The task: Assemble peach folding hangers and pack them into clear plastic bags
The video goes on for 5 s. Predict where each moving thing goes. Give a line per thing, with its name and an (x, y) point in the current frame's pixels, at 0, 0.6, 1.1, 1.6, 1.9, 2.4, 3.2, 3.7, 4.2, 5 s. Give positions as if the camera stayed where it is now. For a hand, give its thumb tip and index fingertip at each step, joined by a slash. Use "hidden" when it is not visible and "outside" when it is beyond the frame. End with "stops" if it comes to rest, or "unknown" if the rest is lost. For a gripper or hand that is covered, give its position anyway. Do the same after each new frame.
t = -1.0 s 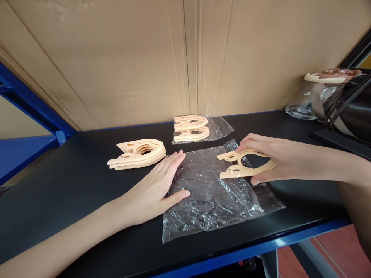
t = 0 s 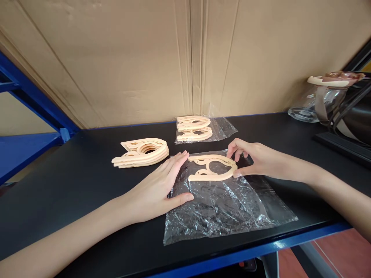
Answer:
peach folding hanger: (212, 168) (198, 170) stops
peach folding hanger: (142, 149) (142, 149) (142, 149) (144, 149) (144, 147) (195, 166) (206, 169) (226, 167) (247, 166) (261, 185)
left hand: (191, 195)/(190, 155) (192, 198)/(189, 155) (190, 193)/(189, 145) (140, 156)/(142, 130) (140, 154)/(144, 130) (183, 180)/(189, 139) (192, 186)/(192, 147) (194, 183)/(196, 147) (183, 192)/(195, 180) (182, 204)/(196, 180)
right hand: (233, 176)/(230, 159) (219, 174)/(222, 156) (220, 172)/(218, 151) (225, 174)/(217, 150) (230, 172)/(218, 150) (226, 167)/(216, 151) (221, 181)/(211, 152) (229, 164)/(216, 153) (246, 157)/(236, 154) (252, 171)/(256, 174)

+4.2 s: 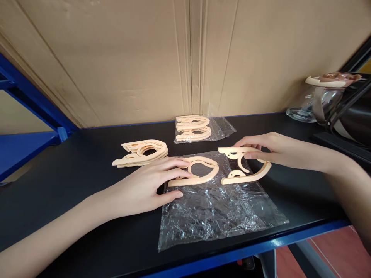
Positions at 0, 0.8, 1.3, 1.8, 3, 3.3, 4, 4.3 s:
peach folding hanger: (245, 165) (259, 184) (250, 188) (241, 193) (208, 203) (203, 204) (198, 205) (197, 203)
left hand: (182, 192)/(194, 179) (181, 203)/(194, 179) (181, 203)/(194, 178) (180, 226)/(194, 178) (179, 235)/(194, 174) (178, 233)/(195, 173) stops
right hand: (245, 156)/(234, 153) (250, 170)/(254, 174) (243, 177)/(246, 177) (259, 195)/(243, 173) (240, 205)/(243, 191) (235, 205)/(241, 186) (228, 207)/(238, 181) (227, 200)/(236, 180)

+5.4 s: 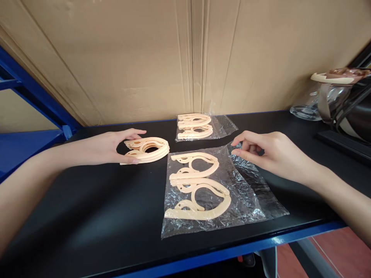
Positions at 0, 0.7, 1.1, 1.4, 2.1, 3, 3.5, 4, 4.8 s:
peach folding hanger: (146, 148) (197, 165) (220, 158) (261, 144) (248, 167) (248, 169) (228, 168) (209, 166) (201, 167)
clear plastic bag: (216, 191) (216, 191) (216, 191) (215, 192) (219, 194) (220, 195) (225, 198) (225, 195) (223, 192)
left hand: (147, 156)/(145, 132) (189, 181)/(190, 143) (198, 182)/(196, 145) (185, 173)/(194, 156) (188, 178)/(194, 158) (189, 178)/(194, 157) (178, 170)/(190, 155) (174, 162)/(183, 158) (176, 161)/(181, 160)
right hand: (234, 154)/(235, 150) (220, 198)/(212, 148) (226, 175)/(216, 141) (261, 153)/(251, 127) (248, 165)/(240, 147) (258, 182)/(256, 169) unknown

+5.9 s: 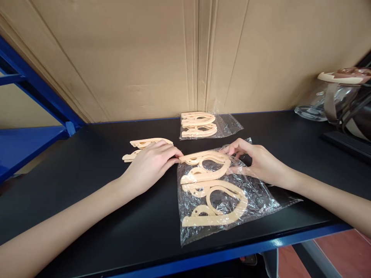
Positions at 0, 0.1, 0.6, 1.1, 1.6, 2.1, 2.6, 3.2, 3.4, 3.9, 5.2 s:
peach folding hanger: (146, 146) (146, 146) (146, 146) (146, 146) (150, 148) (165, 139) (230, 170) (269, 171) (264, 172) (244, 189) (212, 197)
left hand: (181, 156)/(181, 159) (179, 156)/(183, 155) (177, 157)/(186, 156) (156, 166)/(163, 136) (143, 153)/(145, 130) (158, 147)/(157, 121) (203, 183)/(209, 153) (185, 220)/(203, 168) (186, 221)/(202, 169) (187, 231)/(202, 168) (182, 220)/(203, 165)
right hand: (227, 172)/(231, 157) (227, 172)/(230, 157) (226, 171)/(231, 156) (230, 166)/(229, 152) (241, 151)/(238, 138) (245, 147)/(243, 137) (226, 187)/(218, 157) (276, 181)/(251, 155) (269, 184)/(244, 157) (265, 193)/(239, 168) (242, 209)/(219, 178)

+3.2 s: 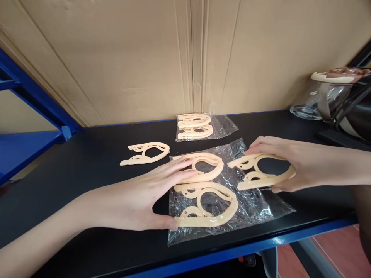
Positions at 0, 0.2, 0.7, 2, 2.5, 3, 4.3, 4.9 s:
peach folding hanger: (262, 171) (256, 172) (238, 190) (206, 199) (205, 200) (206, 200) (202, 198) (202, 199)
left hand: (180, 222)/(198, 170) (181, 223)/(197, 171) (181, 233)/(197, 169) (177, 222)/(197, 167) (177, 223)/(195, 165) (172, 226)/(194, 168) (159, 192)/(191, 160) (167, 172)/(185, 155)
right hand: (270, 181)/(246, 156) (263, 184)/(239, 158) (259, 194)/(233, 169) (237, 210)/(214, 180) (236, 209)/(230, 187) (238, 208)/(233, 190) (236, 202)/(234, 188) (234, 182)/(230, 177)

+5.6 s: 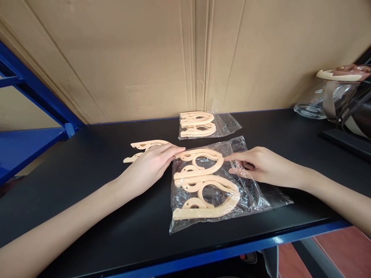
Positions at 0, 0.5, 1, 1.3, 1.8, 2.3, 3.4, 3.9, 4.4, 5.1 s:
peach folding hanger: (146, 149) (150, 150) (151, 130) (195, 144) (225, 166) (267, 155) (228, 172) (211, 176) (211, 174) (204, 171)
left hand: (176, 156)/(185, 151) (143, 159)/(150, 136) (144, 140)/(145, 113) (179, 160)/(181, 125) (204, 185)/(204, 135) (190, 187)/(194, 148) (192, 188)/(197, 151) (194, 204)/(197, 152) (193, 197)/(200, 156) (198, 195)/(200, 155)
right hand: (231, 172)/(221, 164) (235, 163)/(229, 162) (243, 143)/(240, 140) (232, 171)/(228, 140) (227, 187)/(219, 141) (274, 170)/(251, 134) (257, 178)/(233, 140) (244, 181)/(223, 147) (236, 186)/(219, 146) (224, 186)/(217, 149)

